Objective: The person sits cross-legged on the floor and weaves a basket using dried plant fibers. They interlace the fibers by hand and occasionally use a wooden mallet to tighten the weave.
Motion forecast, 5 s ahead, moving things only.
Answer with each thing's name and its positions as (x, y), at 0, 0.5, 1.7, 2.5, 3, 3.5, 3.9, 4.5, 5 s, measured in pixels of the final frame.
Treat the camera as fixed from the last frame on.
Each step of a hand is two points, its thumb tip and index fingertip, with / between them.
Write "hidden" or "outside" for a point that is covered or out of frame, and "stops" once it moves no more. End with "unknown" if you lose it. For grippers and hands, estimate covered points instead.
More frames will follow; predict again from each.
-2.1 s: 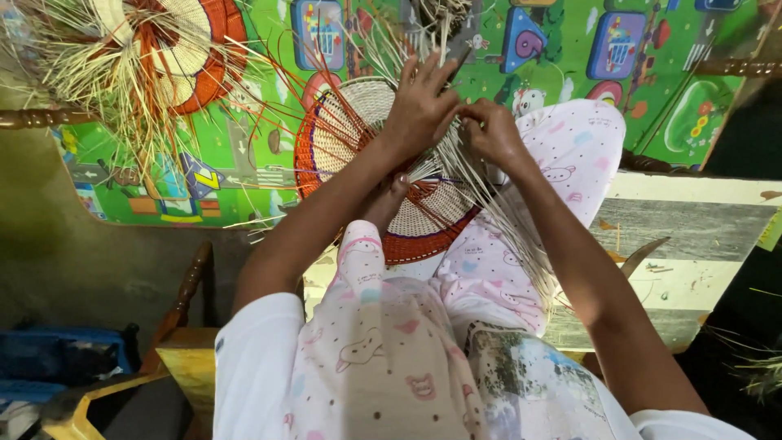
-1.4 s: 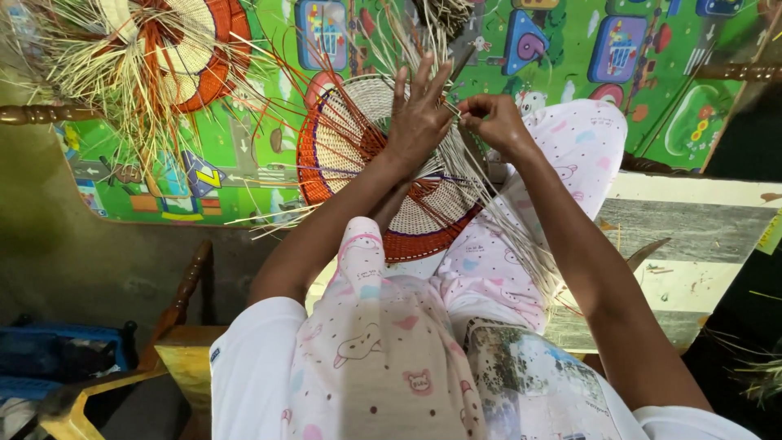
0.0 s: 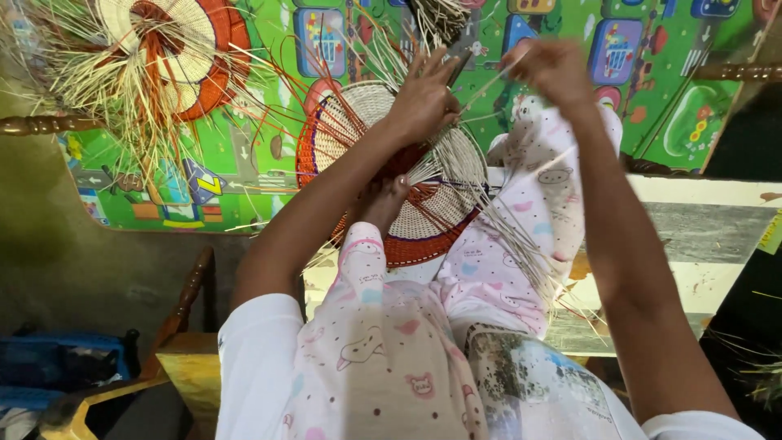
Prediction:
left hand: (457, 119)/(456, 120) (458, 105)/(450, 102) (451, 118)/(442, 115) (445, 132)/(438, 131) (444, 134)/(436, 134) (454, 148)/(446, 153) (438, 153)/(433, 158) stops
right hand: (519, 62)/(512, 61) (512, 169)/(506, 166) (459, 131)/(452, 119) (460, 128)/(454, 122) (457, 127)/(455, 120) (458, 129)/(457, 125) (458, 126)/(455, 121) (460, 120)/(459, 119) (458, 134)/(455, 117)

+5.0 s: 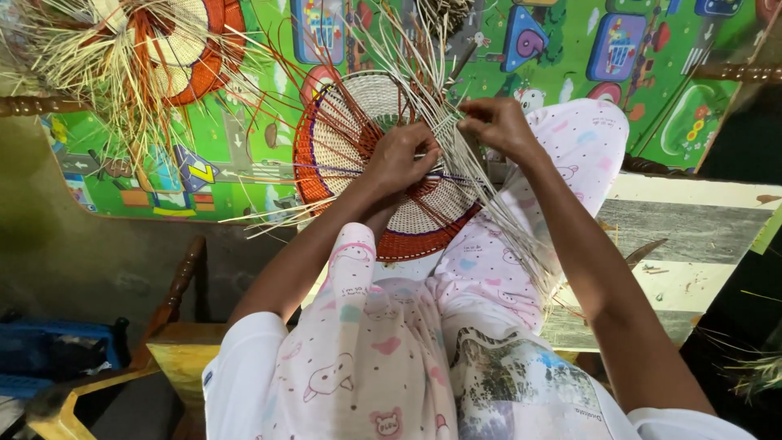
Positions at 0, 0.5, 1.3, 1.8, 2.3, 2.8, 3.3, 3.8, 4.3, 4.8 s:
left hand: (438, 152)/(432, 153) (459, 109)/(449, 107) (457, 101)/(449, 107) (459, 100)/(451, 101) (458, 104)/(451, 99) (445, 148)/(430, 153) (451, 125)/(442, 139) (481, 78)/(481, 55) (466, 100)/(452, 101) (452, 117)/(456, 109)
right hand: (459, 128)/(458, 111) (460, 119)/(463, 121) (458, 102)/(469, 120) (458, 99)/(467, 108) (466, 118)/(457, 112) (463, 117)/(456, 113) (453, 114)/(451, 108) (559, 13)/(543, 28) (542, 63)/(534, 57) (464, 117)/(452, 113)

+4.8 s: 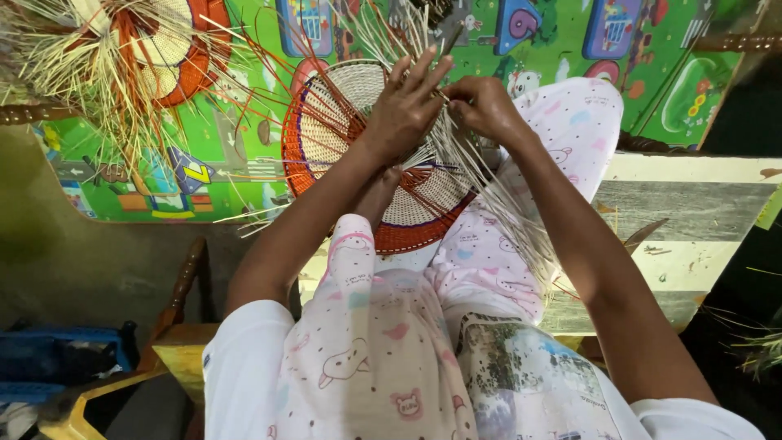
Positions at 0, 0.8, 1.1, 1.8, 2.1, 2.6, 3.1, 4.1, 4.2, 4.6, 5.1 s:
left hand: (442, 104)/(445, 96) (432, 156)/(418, 162) (349, 206)/(349, 192) (341, 219)/(344, 206) (422, 138)/(406, 131) (359, 78)/(357, 83) (422, 136)/(420, 128) (422, 133)/(427, 130) (423, 130)/(423, 127) (425, 140)/(421, 143) (424, 132)/(421, 139)
right hand: (454, 103)/(442, 100) (460, 121)/(454, 115) (450, 124)/(448, 116) (461, 91)/(458, 84) (437, 132)/(438, 125) (432, 163)/(443, 151) (437, 121)/(431, 131) (428, 123)/(433, 119) (426, 138)/(432, 136) (444, 148)/(452, 153) (428, 132)/(434, 116)

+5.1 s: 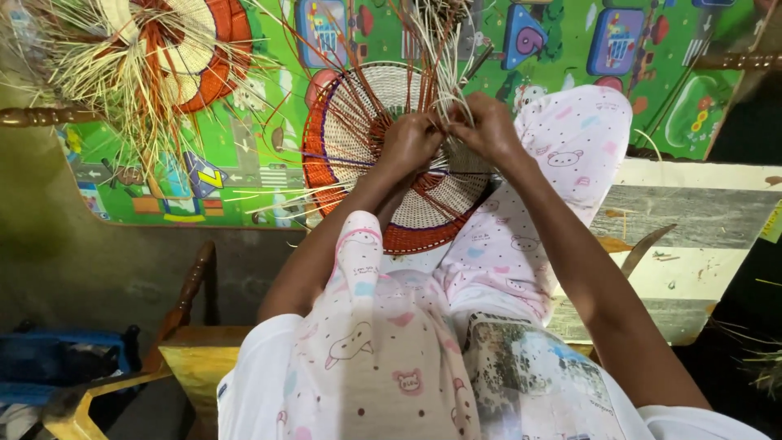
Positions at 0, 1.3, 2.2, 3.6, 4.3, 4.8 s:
left hand: (441, 135)/(438, 141) (446, 138)/(439, 137) (444, 139)/(435, 143) (443, 135)/(441, 139) (450, 126)/(452, 120) (443, 129)/(443, 132)
right hand: (444, 134)/(451, 119) (455, 145)/(470, 141) (460, 129)/(472, 136) (463, 137)/(472, 134) (465, 139)/(479, 129) (468, 121)/(481, 123)

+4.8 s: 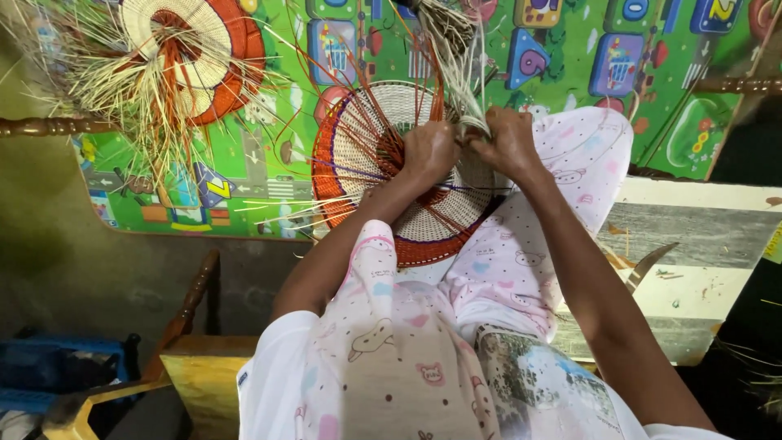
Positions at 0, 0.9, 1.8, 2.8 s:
left hand: (447, 142)/(447, 144) (455, 140)/(458, 134) (450, 141)/(452, 139) (443, 133)/(457, 131)

